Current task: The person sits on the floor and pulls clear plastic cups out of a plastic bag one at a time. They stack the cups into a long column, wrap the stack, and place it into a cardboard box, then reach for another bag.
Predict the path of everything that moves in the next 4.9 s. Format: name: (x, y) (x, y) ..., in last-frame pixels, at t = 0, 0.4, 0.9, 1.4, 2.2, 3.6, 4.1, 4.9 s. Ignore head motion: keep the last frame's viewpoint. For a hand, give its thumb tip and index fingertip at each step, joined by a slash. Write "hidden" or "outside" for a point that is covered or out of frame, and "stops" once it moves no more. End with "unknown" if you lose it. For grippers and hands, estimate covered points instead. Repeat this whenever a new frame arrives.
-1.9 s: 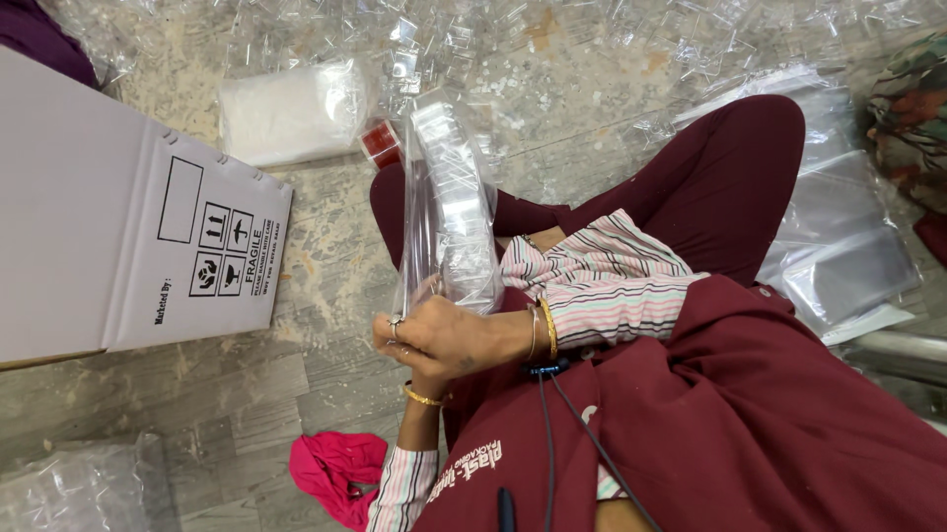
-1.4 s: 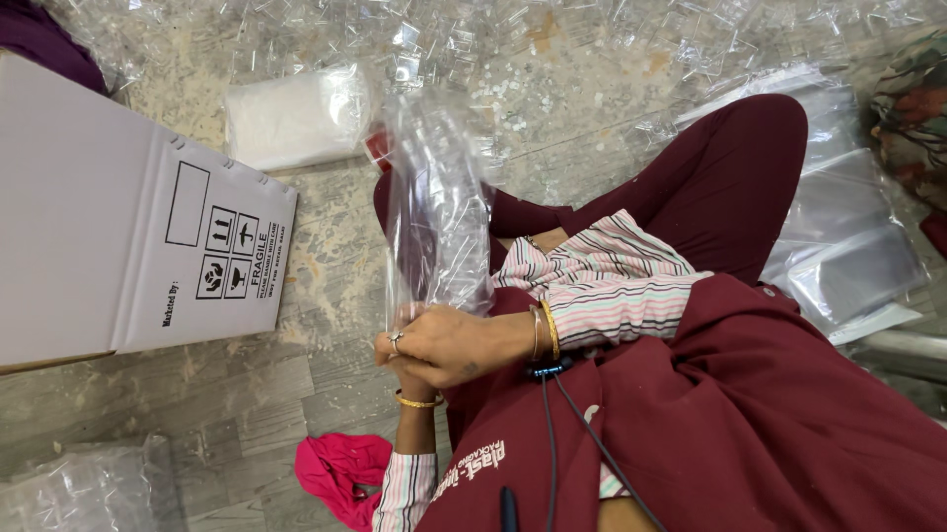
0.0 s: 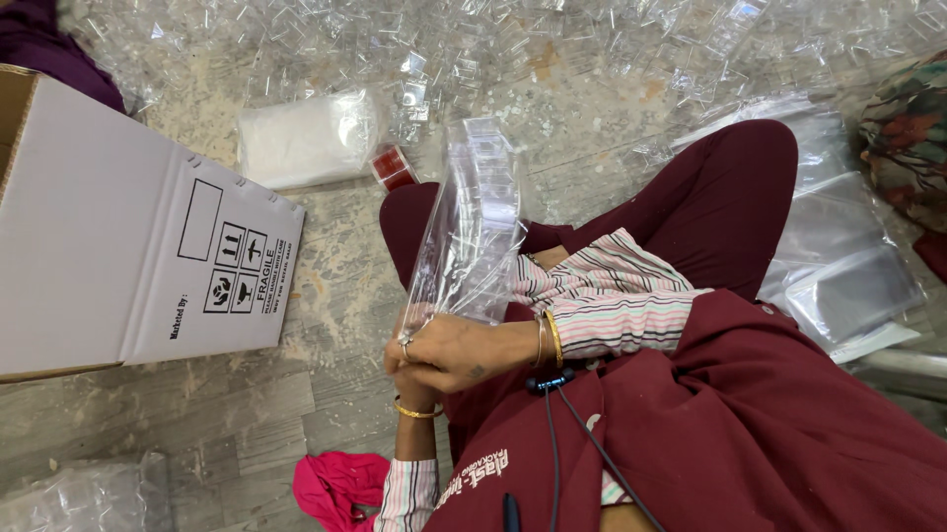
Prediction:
clear plastic bag of cups: (469, 225) (546, 195) (570, 136) (568, 137) (565, 144) (531, 233) (554, 195) (561, 170)
left hand: (424, 335)/(425, 321) (397, 327)/(406, 333) (433, 304)/(440, 313) (482, 289)/(476, 285) (521, 204)/(516, 199) (584, 222)/(621, 186) (525, 129)/(544, 106) (501, 106)/(487, 71)
right hand: (411, 378)/(401, 366) (442, 269)/(438, 236) (554, 232)/(563, 163) (548, 220)/(546, 201) (590, 201)/(584, 189) (546, 346)/(536, 342) (578, 299)/(569, 287) (741, 96)/(772, 74)

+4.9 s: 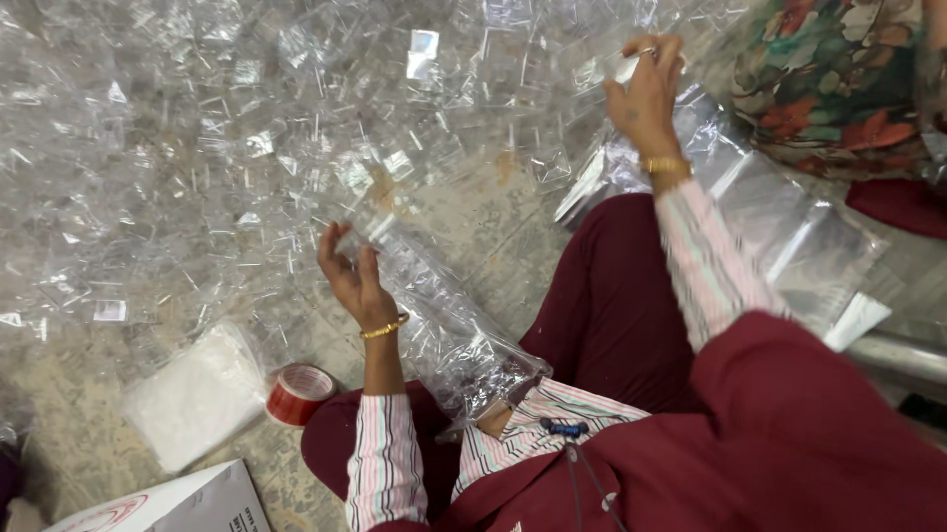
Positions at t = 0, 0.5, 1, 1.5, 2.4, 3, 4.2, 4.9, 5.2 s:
stack of clear plastic cups: (627, 71) (438, 204) (489, 143) (535, 125) (482, 210) (459, 227) (458, 255) (457, 244) (444, 243)
left hand: (371, 248)/(336, 223) (438, 217)/(419, 179) (446, 128)/(454, 105) (526, 171)/(504, 122) (450, 197)/(395, 181) (477, 255)/(431, 222) (442, 186)/(399, 160) (408, 201)/(384, 177) (365, 267)/(354, 230)
right hand: (604, 85)/(624, 51) (453, 256)/(449, 178) (474, 169)/(507, 118) (517, 132)/(536, 101) (485, 230)/(481, 181) (485, 242)/(463, 185) (479, 295)/(453, 225) (466, 265)/(461, 211) (460, 269)/(451, 205)

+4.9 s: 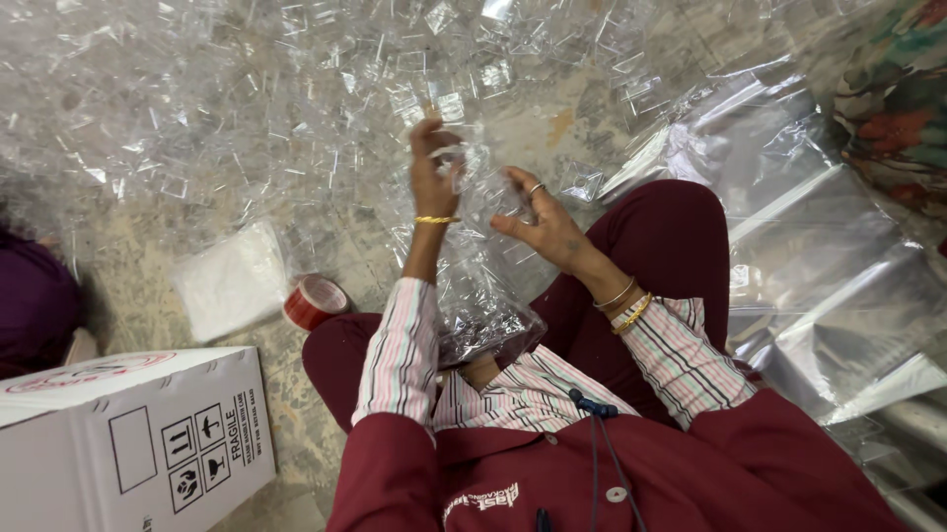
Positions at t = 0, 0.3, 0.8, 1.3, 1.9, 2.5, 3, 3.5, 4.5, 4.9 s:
stack of clear plastic cups: (493, 199) (478, 214) (456, 263) (483, 199) (480, 182) (467, 215) (480, 222) (477, 218) (499, 212) (499, 212)
left hand: (458, 147)/(440, 117) (398, 199)/(394, 160) (429, 222)/(445, 198) (449, 104)/(430, 82) (447, 163)/(413, 118) (455, 195)/(405, 149) (472, 213)/(455, 161) (477, 209)/(459, 173) (477, 227)/(449, 172) (466, 153)/(417, 111)
right hand: (495, 221)/(506, 168) (489, 225)/(497, 160) (485, 252)/(473, 173) (494, 209)/(496, 157) (491, 209)/(494, 179) (486, 223)/(492, 176) (482, 224)/(494, 164) (499, 184)/(513, 142) (547, 151)/(548, 91) (527, 146)/(546, 78)

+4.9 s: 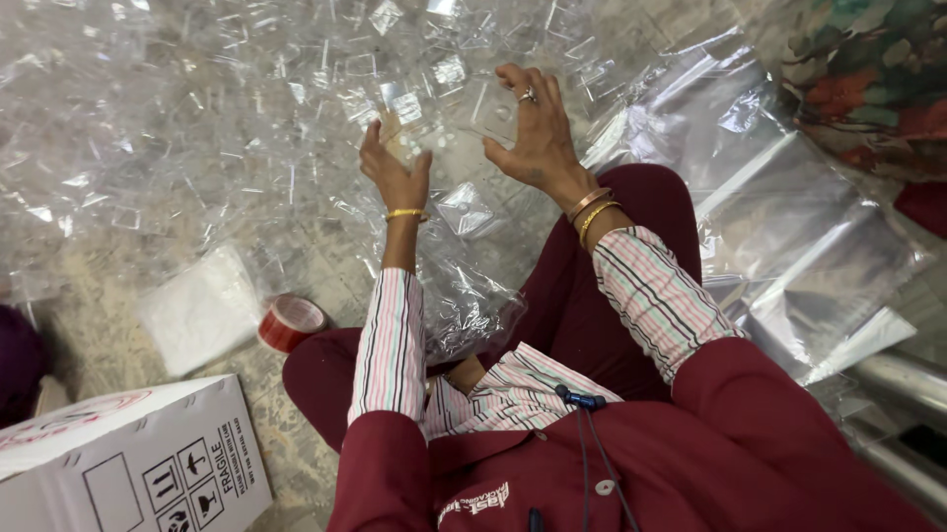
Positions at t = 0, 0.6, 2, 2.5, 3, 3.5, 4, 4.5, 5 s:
stack of clear plastic cups: (496, 111) (509, 96) (470, 141) (513, 91) (517, 94) (489, 107) (492, 96) (484, 83) (481, 78)
left hand: (431, 152)/(376, 115) (455, 136)/(414, 91) (437, 123)/(441, 109) (472, 86)/(441, 30) (395, 63)/(406, 48) (425, 35)/(449, 36) (467, 51)/outside (457, 117)/(439, 51) (449, 117)/(439, 87)
right hand: (491, 140)/(501, 70) (496, 127)/(527, 63) (464, 187)/(490, 82) (497, 101)/(523, 48) (487, 108)/(514, 54) (472, 129)/(491, 61) (488, 126)/(507, 73) (492, 110)/(510, 61) (491, 105)/(509, 57)

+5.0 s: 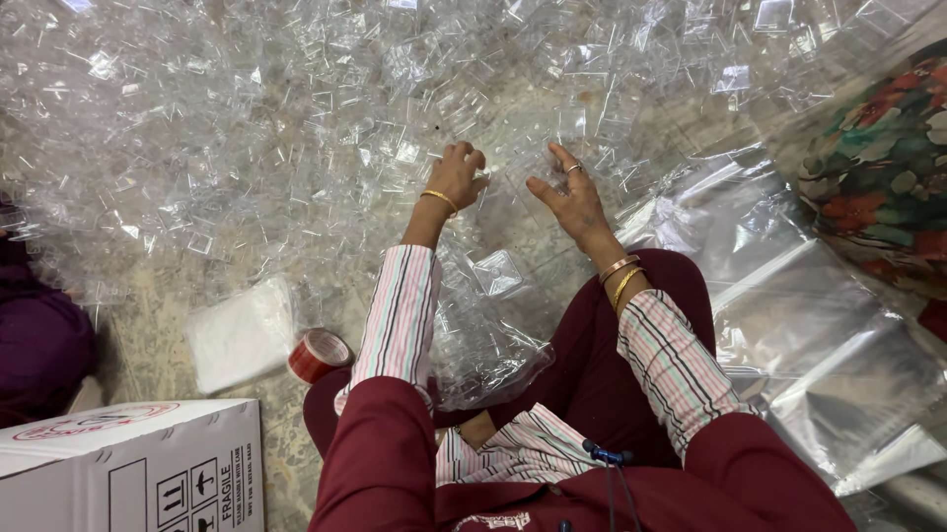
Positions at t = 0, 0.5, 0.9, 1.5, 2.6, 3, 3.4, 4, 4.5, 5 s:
stack of clear plastic cups: (524, 160) (529, 167) (529, 170) (519, 265) (491, 399) (499, 408) (519, 401) (511, 399) (511, 395) (501, 397)
left hand: (491, 188)/(486, 162) (500, 245)/(513, 198) (502, 238)/(502, 187) (428, 273)/(462, 240) (474, 400)/(414, 350) (462, 412)/(456, 389) (477, 402)/(473, 391) (478, 406)/(467, 398) (473, 398)/(466, 391) (430, 346)/(424, 326)
right hand: (530, 183)/(551, 144) (526, 187)/(546, 149) (529, 185)/(550, 147) (546, 285)/(544, 218) (544, 412)/(516, 353) (554, 424)/(517, 384) (555, 430)/(514, 414) (553, 423)/(514, 406) (552, 423)/(511, 408) (542, 428)/(511, 401)

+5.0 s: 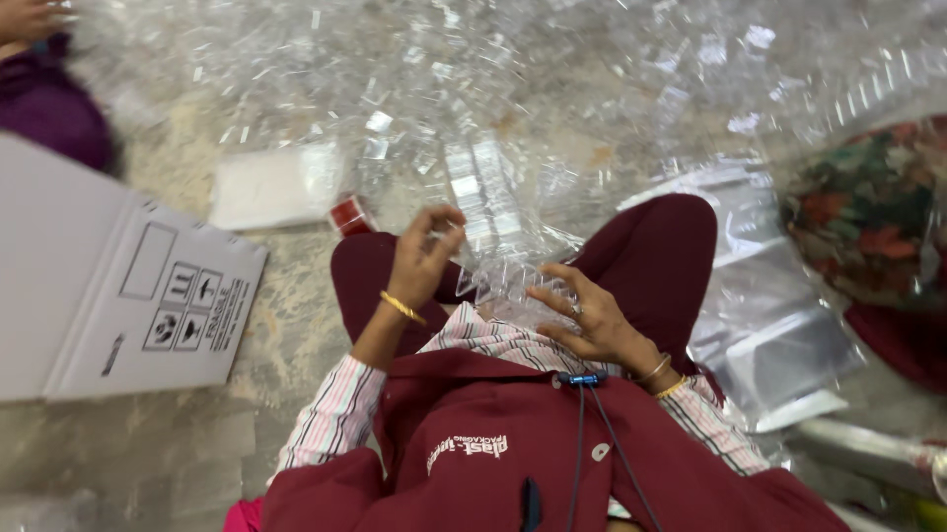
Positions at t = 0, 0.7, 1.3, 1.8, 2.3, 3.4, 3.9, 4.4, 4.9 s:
stack of clear plastic cups: (558, 188) (555, 177) (567, 203) (542, 191) (461, 154) (355, 265) (393, 377) (437, 364) (409, 402)
stack of clear plastic cups: (515, 291) (577, 277) (582, 274) (577, 272) (565, 265) (494, 302) (508, 317) (514, 331) (362, 483)
left hand: (464, 235)/(460, 220) (576, 197)/(549, 142) (577, 236)/(558, 184) (558, 229)/(540, 189) (500, 194)/(468, 142) (333, 294)/(279, 200) (388, 422)/(382, 346) (481, 385)/(457, 333) (422, 356)/(415, 336)
right hand: (538, 332)/(528, 290) (584, 328)/(602, 274) (589, 323)/(606, 269) (588, 320)/(604, 267) (582, 318)/(601, 266) (537, 342)/(530, 294) (551, 320)/(506, 327) (513, 484)/(461, 452) (518, 283)/(494, 238)

